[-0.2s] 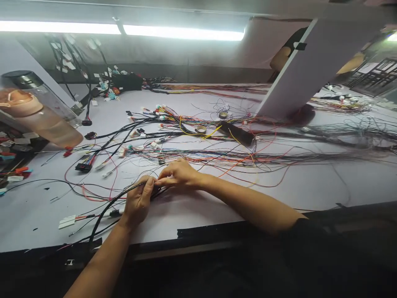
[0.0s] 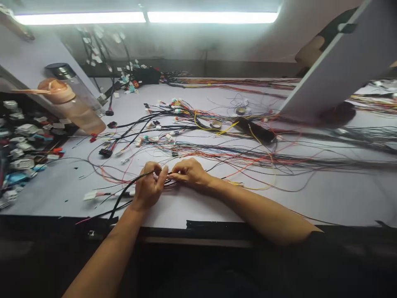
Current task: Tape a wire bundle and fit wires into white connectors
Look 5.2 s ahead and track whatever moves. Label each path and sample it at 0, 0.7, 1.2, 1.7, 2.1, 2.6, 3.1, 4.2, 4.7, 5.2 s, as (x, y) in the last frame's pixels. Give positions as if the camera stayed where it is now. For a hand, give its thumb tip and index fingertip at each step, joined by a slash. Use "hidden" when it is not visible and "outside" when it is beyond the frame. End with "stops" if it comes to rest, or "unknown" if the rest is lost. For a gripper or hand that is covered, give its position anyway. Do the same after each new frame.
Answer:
taped harness with red and yellow wires: (169, 179) (163, 177) (161, 179) (150, 193) (134, 196) (132, 199) (129, 199) (150, 188) (160, 187) (165, 187)
left hand: (166, 170)/(163, 171) (155, 164)/(158, 172) (126, 157)/(141, 165) (20, 169)/(43, 178) (42, 149)/(59, 154) outside/(9, 152) outside unknown
right hand: (165, 176)/(171, 178) (163, 174)/(166, 166) (165, 174)/(168, 177) (163, 186)/(170, 190) (136, 193)/(133, 178) (143, 198)/(145, 200) (145, 195)/(146, 200) (165, 179)/(158, 173) (180, 185)/(176, 184) (181, 188)/(178, 182)

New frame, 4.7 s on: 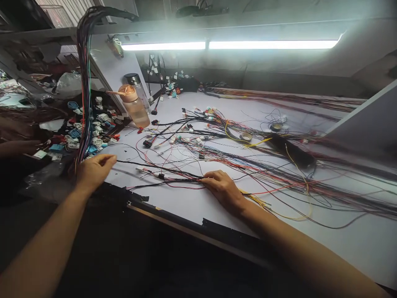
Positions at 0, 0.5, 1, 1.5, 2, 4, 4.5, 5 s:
taped harness with red and yellow wires: (186, 180) (189, 182) (187, 171) (186, 172) (187, 178) (198, 178) (219, 178) (191, 177)
left hand: (120, 163)/(118, 159) (171, 182)/(177, 183) (167, 170)/(176, 170) (170, 174)/(179, 174) (173, 180)/(182, 180) unknown
right hand: (205, 184)/(200, 182) (205, 187)/(203, 180) (192, 155)/(196, 176) (185, 167)/(188, 164) (188, 161)/(191, 161) (297, 201)/(295, 198) outside (386, 225)/(359, 200)

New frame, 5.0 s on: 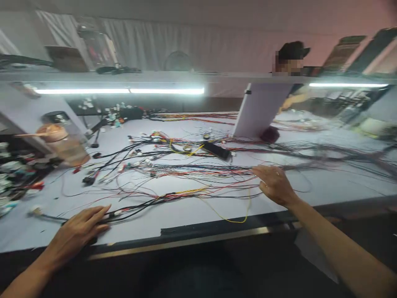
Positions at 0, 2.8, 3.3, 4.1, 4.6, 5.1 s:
taped harness with red and yellow wires: (152, 201) (169, 204) stops
branched black harness with many connectors: (155, 147) (155, 147) (155, 150) (158, 147) (158, 148) (164, 150)
left hand: (105, 227)/(108, 210) (122, 170)/(123, 162) (123, 144)/(123, 147) (116, 129)/(118, 129) (138, 139)/(137, 134) (133, 144)/(134, 144)

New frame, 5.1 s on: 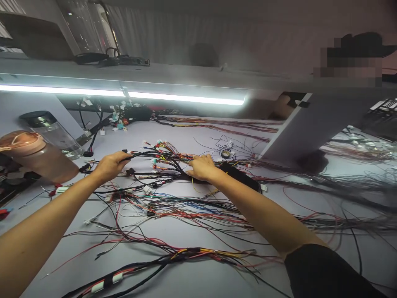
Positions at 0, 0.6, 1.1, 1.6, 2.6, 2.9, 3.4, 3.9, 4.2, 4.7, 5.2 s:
branched black harness with many connectors: (171, 166) (160, 170) (160, 171) (161, 166) (156, 173) (155, 172) (160, 169) (172, 171) (173, 171) (170, 169) (161, 170)
left hand: (130, 161)/(133, 159) (125, 163)/(132, 161) (114, 170)/(112, 166) (96, 156)/(96, 150) (81, 184)/(83, 176) (79, 178)/(82, 170) (82, 149)/(84, 152) (152, 183)/(154, 173) (154, 192)/(158, 188) (136, 207)/(140, 197) (136, 211)/(138, 200)
right hand: (186, 172)/(189, 169) (172, 171)/(171, 167) (173, 175)/(171, 176) (174, 172)/(172, 169) (158, 186)/(157, 181) (160, 183)/(157, 183) (164, 196)/(161, 193) (185, 175)/(179, 172) (181, 176)/(180, 176) (179, 157)/(177, 154) (169, 181)/(164, 178)

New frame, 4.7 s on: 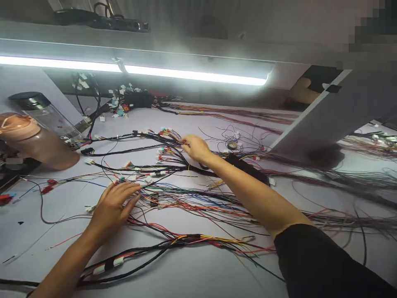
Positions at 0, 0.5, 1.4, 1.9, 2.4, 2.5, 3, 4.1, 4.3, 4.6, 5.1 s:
branched black harness with many connectors: (174, 159) (165, 160) (164, 161) (162, 163) (163, 163) (162, 163) (162, 163) (164, 163) (162, 163) (165, 163) (160, 163)
left hand: (138, 197)/(142, 188) (139, 201)/(140, 190) (123, 195)/(127, 192) (110, 188)/(118, 188) (109, 187)/(112, 180) (108, 187)/(111, 180) (105, 187)/(109, 179) (139, 205)/(137, 212) (139, 204)/(143, 203) (143, 205)/(147, 201) (137, 203)/(141, 199)
right hand: (183, 147)/(181, 144) (172, 171)/(167, 168) (168, 168)/(168, 170) (165, 175)/(164, 172) (164, 181)/(163, 177) (166, 179)/(163, 172) (168, 170)/(168, 169) (163, 161)/(164, 164) (163, 170)/(164, 173) (162, 178)/(163, 177) (151, 177)/(155, 179)

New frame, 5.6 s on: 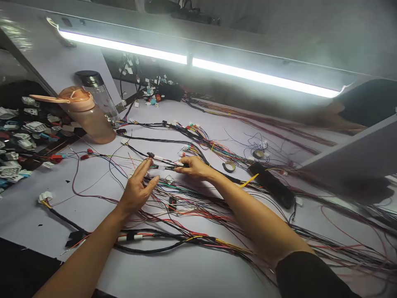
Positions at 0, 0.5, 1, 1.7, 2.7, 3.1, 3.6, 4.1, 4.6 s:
thin wire bundle with teal connector: (172, 199) (172, 199) (172, 199) (172, 199) (172, 199) (172, 199) (161, 196) (153, 211) (141, 223)
left hand: (159, 177)/(155, 161) (163, 179)/(163, 174) (169, 179)/(167, 172) (132, 259)/(137, 237) (154, 215)/(159, 192) (141, 216)/(149, 198) (134, 187)/(132, 182) (116, 204)/(113, 192) (89, 208)/(88, 190)
right hand: (173, 170)/(178, 171) (178, 164)/(180, 165) (180, 179)/(178, 169) (181, 174)/(178, 176) (188, 164)/(180, 164) (173, 178)/(173, 176) (172, 178)/(172, 176) (174, 179)/(173, 177) (181, 175)/(178, 172)

